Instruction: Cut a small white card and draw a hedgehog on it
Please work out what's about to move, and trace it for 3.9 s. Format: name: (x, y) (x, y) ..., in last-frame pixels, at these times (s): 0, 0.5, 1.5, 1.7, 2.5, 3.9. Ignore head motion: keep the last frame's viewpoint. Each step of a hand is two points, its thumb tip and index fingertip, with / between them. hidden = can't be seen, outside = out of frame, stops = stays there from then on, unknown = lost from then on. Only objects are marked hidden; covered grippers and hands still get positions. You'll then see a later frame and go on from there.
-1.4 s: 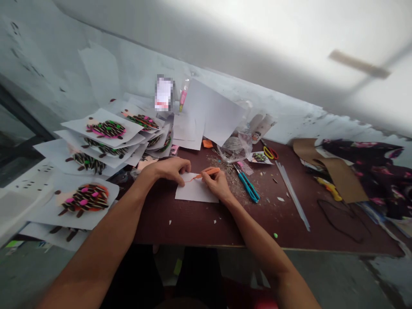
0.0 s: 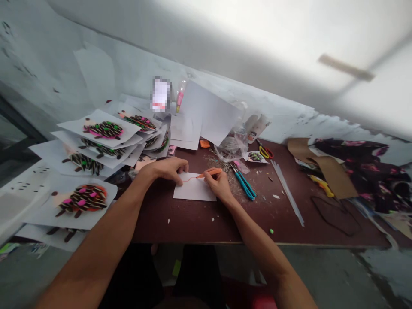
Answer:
orange marker pen: (209, 173) (214, 175) (217, 177) stops
left hand: (180, 184)/(184, 173) (179, 184)/(185, 173) (179, 184)/(184, 173) (182, 183)/(187, 171) (195, 189)/(201, 180) (194, 188)/(201, 179)
right hand: (204, 172)/(202, 177) (209, 174)/(206, 178) (212, 177)/(209, 181) (212, 176)/(209, 181) (212, 177)/(209, 181) (216, 180)/(217, 185)

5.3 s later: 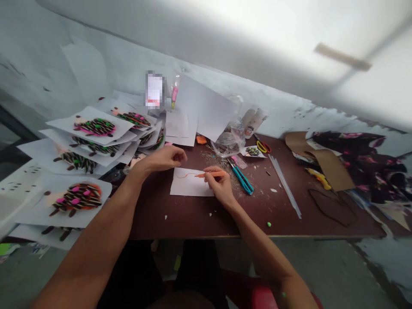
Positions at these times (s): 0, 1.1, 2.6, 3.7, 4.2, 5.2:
orange marker pen: (210, 174) (190, 179) (189, 180) stops
left hand: (179, 164)/(185, 163) (174, 171)/(178, 169) stops
right hand: (206, 173)/(203, 174) (184, 178)/(181, 180) (184, 179)/(181, 181) (185, 180)/(183, 183) stops

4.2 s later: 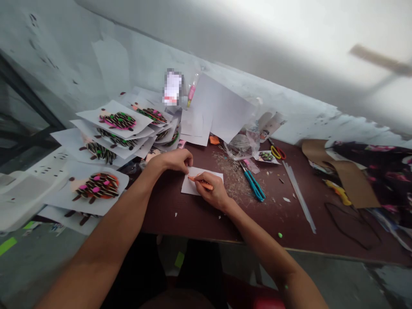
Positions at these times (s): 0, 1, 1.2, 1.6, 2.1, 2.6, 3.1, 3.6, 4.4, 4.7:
right hand: (196, 182)/(194, 184) (197, 182)/(195, 186) (197, 182)/(194, 185) (198, 182)/(196, 186) (197, 182)/(196, 186) (196, 180)/(194, 183) (198, 183)/(197, 187) (197, 181)/(195, 184) (200, 184)/(199, 189) (203, 185)/(202, 190)

